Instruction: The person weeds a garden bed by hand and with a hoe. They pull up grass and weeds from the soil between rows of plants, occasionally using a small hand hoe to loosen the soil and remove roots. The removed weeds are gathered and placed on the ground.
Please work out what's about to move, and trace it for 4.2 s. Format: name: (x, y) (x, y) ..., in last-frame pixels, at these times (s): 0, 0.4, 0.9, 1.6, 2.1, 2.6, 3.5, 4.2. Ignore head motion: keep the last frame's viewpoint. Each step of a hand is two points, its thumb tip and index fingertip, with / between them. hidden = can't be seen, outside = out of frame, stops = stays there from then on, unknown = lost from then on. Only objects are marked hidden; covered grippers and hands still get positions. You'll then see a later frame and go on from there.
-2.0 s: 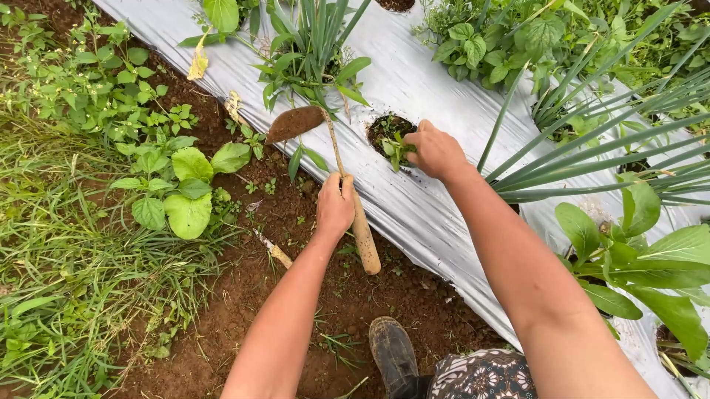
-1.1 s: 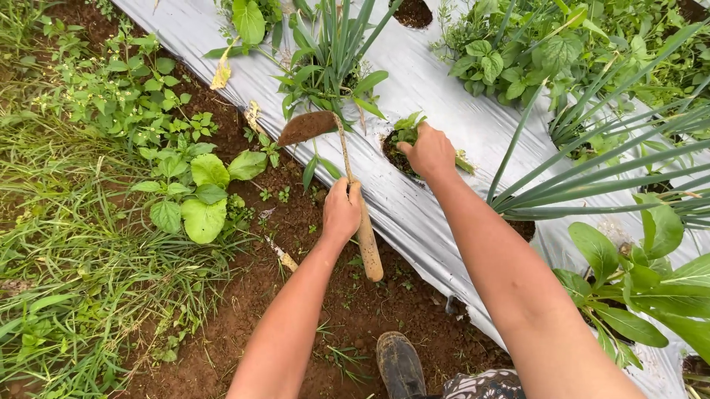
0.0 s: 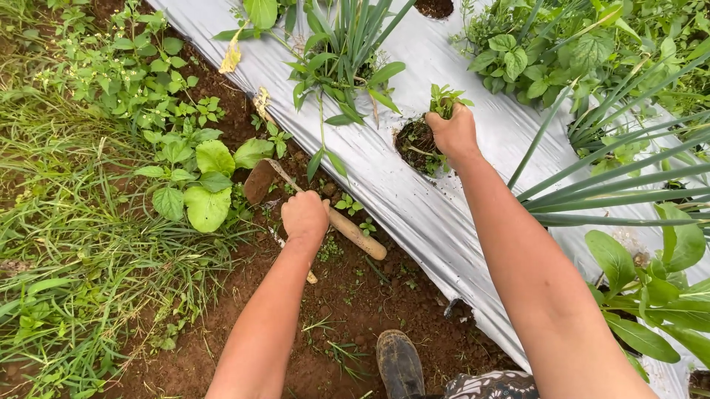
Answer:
small hand hoe with wooden handle: (315, 203) (311, 220) stops
small bunch of leafy weeds: (445, 101) (454, 102) (451, 109) (436, 118) (381, 134) (331, 188) (345, 184) (314, 197)
left hand: (327, 204)/(312, 212) (422, 182)/(415, 166) (424, 172)/(424, 169) (415, 154)/(418, 154) (372, 145)/(378, 146) (302, 193)/(305, 188) (369, 225)/(365, 224) (292, 209)/(299, 211)
right hand: (435, 117)/(454, 107) (445, 115)/(463, 110) (447, 124)/(446, 120) (434, 133)/(434, 137) (375, 153)/(385, 145) (341, 206)/(346, 196) (351, 191)/(352, 188) (307, 212)/(312, 212)

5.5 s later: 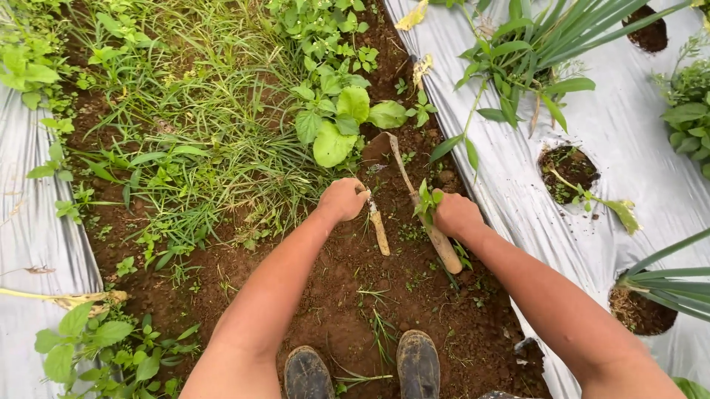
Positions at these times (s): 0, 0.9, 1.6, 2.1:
small hand hoe with wooden handle: (416, 198) (416, 198) (416, 190) (347, 195)
small bunch of leafy weeds: (427, 202) (362, 179) stops
left hand: (368, 191)/(364, 190) (373, 204)/(373, 200) (338, 209)/(337, 203) (320, 241)/(320, 231)
right hand: (434, 210)/(439, 208) (437, 213)/(437, 205) (416, 212)/(424, 205) (346, 212)/(351, 206)

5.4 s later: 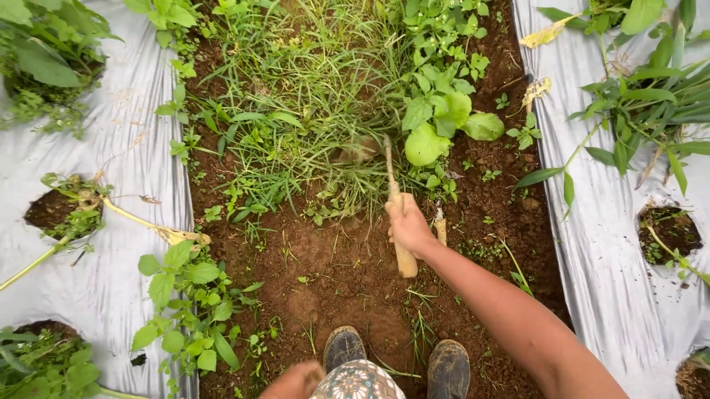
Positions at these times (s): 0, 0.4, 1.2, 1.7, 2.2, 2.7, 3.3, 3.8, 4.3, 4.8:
small hand hoe with wooden handle: (395, 194) (409, 197) (361, 209) (396, 198) (415, 191) (394, 197) (371, 193) (371, 207) (360, 212) (361, 214)
right hand: (390, 204)/(390, 204) (400, 200)/(402, 203) (356, 220)/(361, 215) (385, 204)/(392, 201) (407, 192)/(414, 189) (389, 201)/(396, 197) (365, 199)/(374, 190) (365, 212)/(376, 204) (358, 214)/(366, 206) (359, 218)/(368, 209)

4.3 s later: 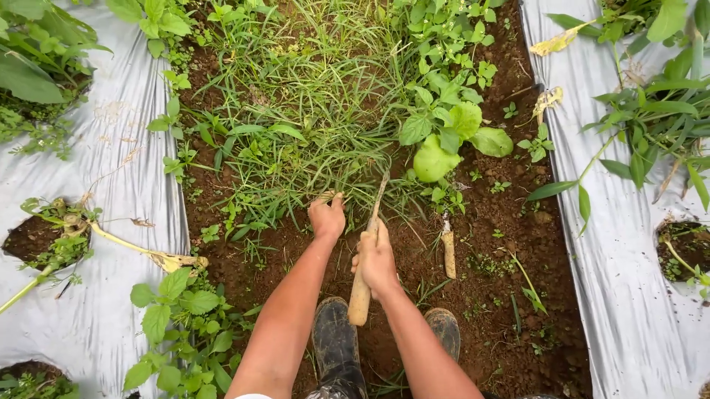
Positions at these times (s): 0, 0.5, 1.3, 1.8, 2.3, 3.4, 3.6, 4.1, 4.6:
small hand hoe with wooden handle: (372, 228) (373, 230) (382, 230) (377, 226) (342, 221) stops
small knife with wooden handle: (448, 241) (448, 241) (448, 241) (448, 241) (447, 232) (430, 193) (429, 193) (422, 204) (431, 198)
left hand: (336, 195)/(330, 203) (338, 194)/(323, 200) (363, 205)/(330, 192) (382, 223)/(379, 217) (356, 222)/(358, 222) (353, 226)/(351, 226) stops
right hand: (370, 231)/(377, 220) (371, 235)/(378, 224) (375, 239)/(387, 226) (398, 245)/(395, 232) (445, 244)/(452, 234) (432, 201)/(430, 191) (432, 203)/(430, 193) (427, 215)/(426, 208) (436, 208)/(435, 198)

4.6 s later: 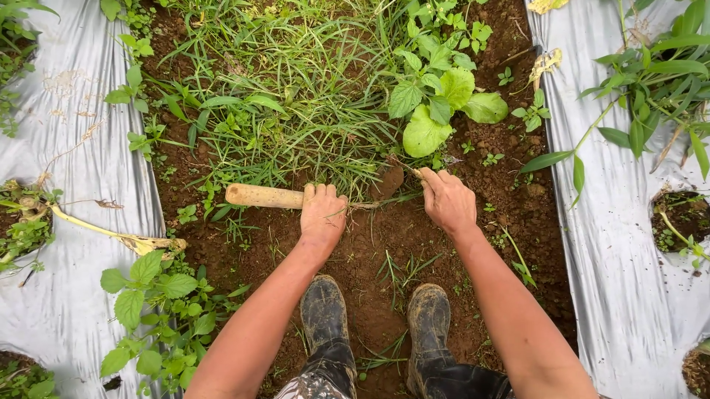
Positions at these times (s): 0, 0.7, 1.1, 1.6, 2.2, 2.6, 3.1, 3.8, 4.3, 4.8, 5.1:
small hand hoe with wooden handle: (322, 202) (323, 197) (322, 199) (322, 198) (321, 197) (319, 199) (322, 195) (313, 214) stops
small knife with wooden handle: (418, 174) (406, 198) (411, 188) (419, 173) (398, 203) (420, 185) (403, 176) (379, 195) (381, 190) (380, 191) (379, 184)
left hand: (339, 205)/(337, 204) (342, 203)/(337, 204) (343, 203)/(338, 204) (342, 203)/(337, 203) (341, 201)/(336, 202) (347, 195)/(334, 200) (322, 184)/(326, 209) (312, 199)/(313, 230) stops
right hand: (423, 184)/(422, 174) (413, 205)/(411, 201) (419, 198)/(418, 194) (424, 181)/(424, 177) (406, 214)/(405, 211) (424, 196)/(418, 199) (409, 192)/(402, 181) (376, 211)/(374, 187) (380, 208)/(375, 186) (384, 205)/(377, 183) (382, 195)/(379, 174)

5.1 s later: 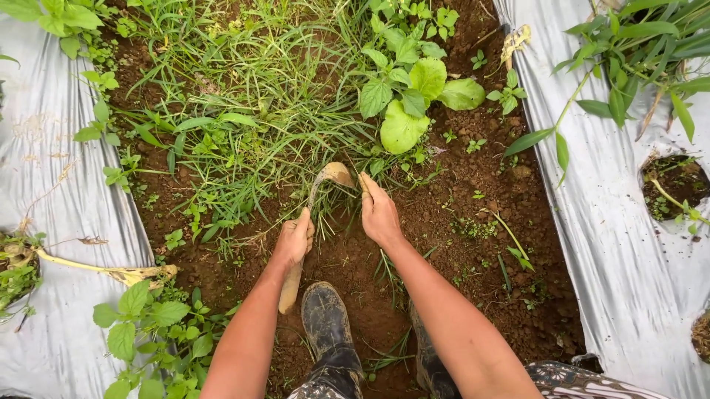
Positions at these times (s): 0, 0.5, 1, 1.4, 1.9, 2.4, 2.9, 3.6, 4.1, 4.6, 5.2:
small hand hoe with wooden handle: (304, 222) (301, 218) (314, 225) (310, 222) (312, 225) (313, 228) (313, 229) (335, 209) (371, 183) (356, 165) (314, 151)
small knife with wooden handle: (363, 183) (371, 182) (366, 178) (384, 194) (366, 169) (372, 171) (378, 177) (437, 211) stops
left hand: (305, 208)/(307, 239) (300, 206)/(304, 236) (315, 211)/(314, 241) (311, 209)/(311, 240) (314, 213)/(312, 243) (316, 217)/(311, 247) (317, 219)/(311, 249) (332, 203)/(348, 209) (333, 184)/(325, 171) (297, 180)/(289, 178) (276, 172)/(264, 165)
right hand: (369, 193)/(364, 172) (377, 194)/(370, 183) (378, 178)/(366, 171) (397, 192)/(383, 185) (383, 175)/(373, 164) (385, 183)/(376, 173) (389, 195)/(379, 184) (367, 221)/(363, 216) (358, 199)/(369, 188) (347, 169)/(358, 169) (306, 158)/(317, 156)

